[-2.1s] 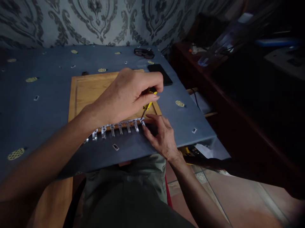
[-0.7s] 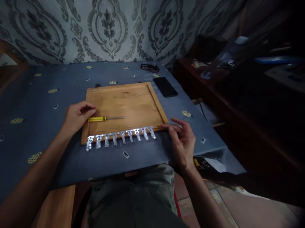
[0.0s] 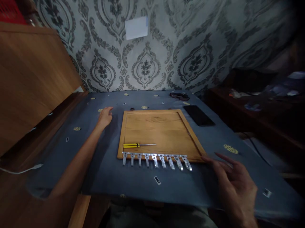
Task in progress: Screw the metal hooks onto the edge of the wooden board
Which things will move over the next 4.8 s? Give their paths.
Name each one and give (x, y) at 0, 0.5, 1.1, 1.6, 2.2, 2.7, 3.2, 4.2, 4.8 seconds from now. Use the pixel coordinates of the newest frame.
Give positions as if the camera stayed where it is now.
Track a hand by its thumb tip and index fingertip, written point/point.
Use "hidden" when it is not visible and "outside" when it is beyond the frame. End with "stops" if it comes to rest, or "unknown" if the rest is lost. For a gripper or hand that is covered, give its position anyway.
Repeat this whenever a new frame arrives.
left hand: (117, 110)/(114, 107) (122, 109)/(119, 106) (118, 114)/(115, 110) (114, 119)/(113, 119) (131, 191)/(126, 180) outside/(192, 227) (221, 204)/(200, 211) outside outside
right hand: (210, 158)/(214, 155) (213, 157)/(215, 153) (215, 159)/(215, 154) (213, 152)/(213, 147) (214, 151)/(216, 145) outside/(200, 226) (204, 215)/(207, 214) (194, 159)/(193, 158) (193, 154)/(195, 155)

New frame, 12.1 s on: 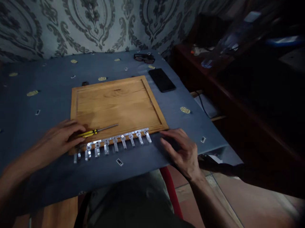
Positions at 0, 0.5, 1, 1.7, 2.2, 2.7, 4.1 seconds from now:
yellow and black screwdriver: (94, 132) (97, 124) (137, 116) (150, 121) (149, 123) (151, 125) (158, 120)
left hand: (85, 135)/(84, 133) (90, 126)/(84, 122) (127, 110)/(131, 97) (146, 114)/(156, 106) (146, 117)/(158, 109) (149, 118)/(161, 113) (163, 120)/(174, 108)
right hand: (159, 139)/(157, 134) (148, 143)/(150, 135) (146, 144)/(148, 132) (145, 144)/(144, 131) (146, 144)/(145, 131) (145, 144)/(144, 132) (159, 134)/(153, 124)

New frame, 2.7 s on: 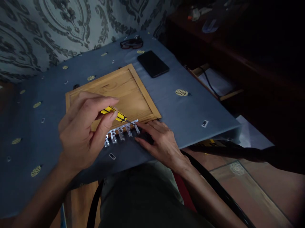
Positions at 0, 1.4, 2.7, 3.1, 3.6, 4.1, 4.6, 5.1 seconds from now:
yellow and black screwdriver: (119, 117) (126, 110) (118, 105) (122, 106) (122, 109) (126, 114) (132, 115) (128, 114)
left hand: (112, 110)/(123, 103) (130, 110)/(133, 95) (124, 101)/(124, 99) (128, 104)/(133, 102) (132, 108)/(133, 99) (126, 111)/(121, 100) (129, 112)/(130, 102) (122, 111)/(124, 93)
right hand: (135, 136)/(133, 124) (137, 124)/(132, 115) (121, 121)/(125, 117) (124, 124)/(129, 119) (123, 124)/(129, 122) (137, 117)/(124, 117) (135, 123)/(129, 124) (135, 124)/(131, 127)

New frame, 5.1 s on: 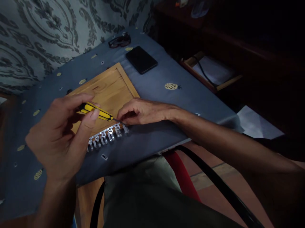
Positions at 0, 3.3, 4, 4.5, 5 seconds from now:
yellow and black screwdriver: (102, 115) hidden (102, 117) (106, 117) (105, 122)
right hand: (122, 123)/(119, 127) (134, 122)/(127, 124) (134, 121)/(127, 124) (134, 122)/(126, 125) (133, 119)/(127, 125)

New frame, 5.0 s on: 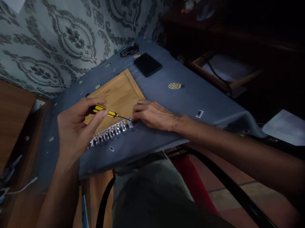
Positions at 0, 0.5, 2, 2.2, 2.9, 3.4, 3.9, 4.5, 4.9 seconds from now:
yellow and black screwdriver: (110, 113) (111, 111) (114, 108) (115, 110) (113, 110) (115, 109) (115, 110) (119, 109) (104, 107)
left hand: (108, 110)/(107, 100) (110, 104)/(106, 98) (92, 76)/(109, 93) (100, 83)/(107, 94) (90, 77)/(100, 89) (76, 69)/(107, 90) (81, 75)/(108, 92) (104, 69)/(114, 93) (65, 69)/(98, 94)

